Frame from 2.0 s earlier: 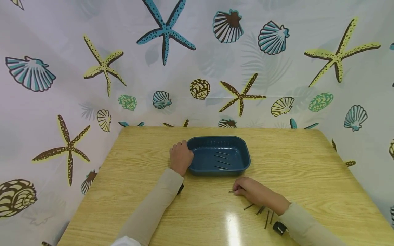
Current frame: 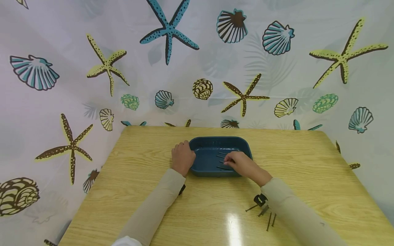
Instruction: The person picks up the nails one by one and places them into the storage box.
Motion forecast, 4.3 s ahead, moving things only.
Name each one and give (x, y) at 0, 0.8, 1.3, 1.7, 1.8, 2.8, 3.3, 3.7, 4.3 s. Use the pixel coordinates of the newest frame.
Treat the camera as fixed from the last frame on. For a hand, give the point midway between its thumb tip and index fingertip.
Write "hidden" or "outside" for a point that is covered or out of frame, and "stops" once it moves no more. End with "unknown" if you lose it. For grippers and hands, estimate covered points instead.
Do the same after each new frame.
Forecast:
right hand: (225, 162) (224, 161) (224, 163) (224, 163) (224, 163) (223, 158) (223, 154) (230, 155) (247, 174)

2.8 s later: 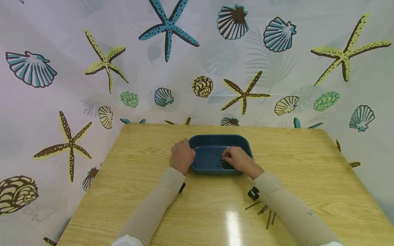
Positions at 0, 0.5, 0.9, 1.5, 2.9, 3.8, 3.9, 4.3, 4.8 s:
dark metal nail: (252, 205) (252, 205) (252, 205) (252, 205) (252, 205) (250, 203) (249, 201) (248, 192) (243, 171)
right hand: (223, 157) (223, 152) (230, 154) (247, 173) (252, 200) (251, 198) (251, 197) (250, 189) (244, 172)

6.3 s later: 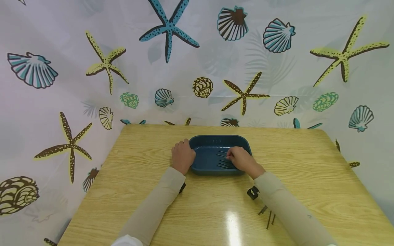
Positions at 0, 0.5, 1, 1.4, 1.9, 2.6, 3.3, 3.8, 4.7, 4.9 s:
right hand: (227, 157) (226, 157) (226, 157) (226, 157) (226, 157) (226, 151) (250, 161) (259, 188) (263, 202) (263, 202)

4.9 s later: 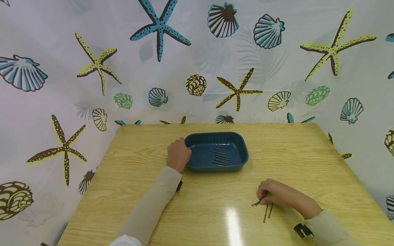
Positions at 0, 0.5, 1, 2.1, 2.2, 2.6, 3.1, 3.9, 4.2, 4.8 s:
dark metal nail: (259, 202) (257, 201) (255, 196) (231, 151) (228, 149) (222, 148) stops
right hand: (259, 197) (259, 198) (256, 193) (233, 152) (231, 150) (224, 148) (222, 149) (221, 149) stops

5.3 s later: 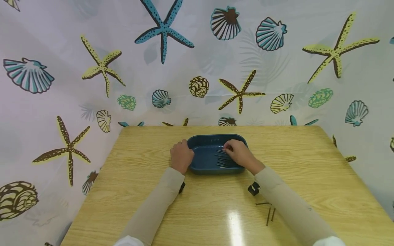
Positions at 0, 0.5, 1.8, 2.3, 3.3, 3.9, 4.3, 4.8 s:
dark metal nail: hidden hidden (278, 202) (278, 201) (276, 195) (272, 181) (259, 169) (242, 158)
right hand: (223, 149) (236, 156) (272, 194) (275, 197) (274, 191) (270, 180) (258, 168) (242, 158)

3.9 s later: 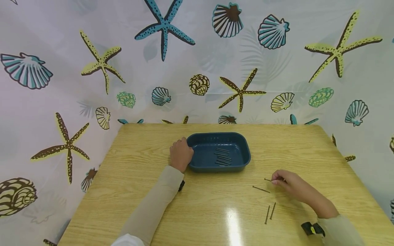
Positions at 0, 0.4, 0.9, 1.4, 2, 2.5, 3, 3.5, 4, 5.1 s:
dark metal nail: (272, 180) (258, 168) (242, 157) (229, 154) (213, 156) (203, 160) (201, 163) stops
right hand: (270, 179) (258, 167) (242, 157) (230, 153) (213, 155) (203, 158) (203, 161) (202, 161) (201, 162) (216, 152)

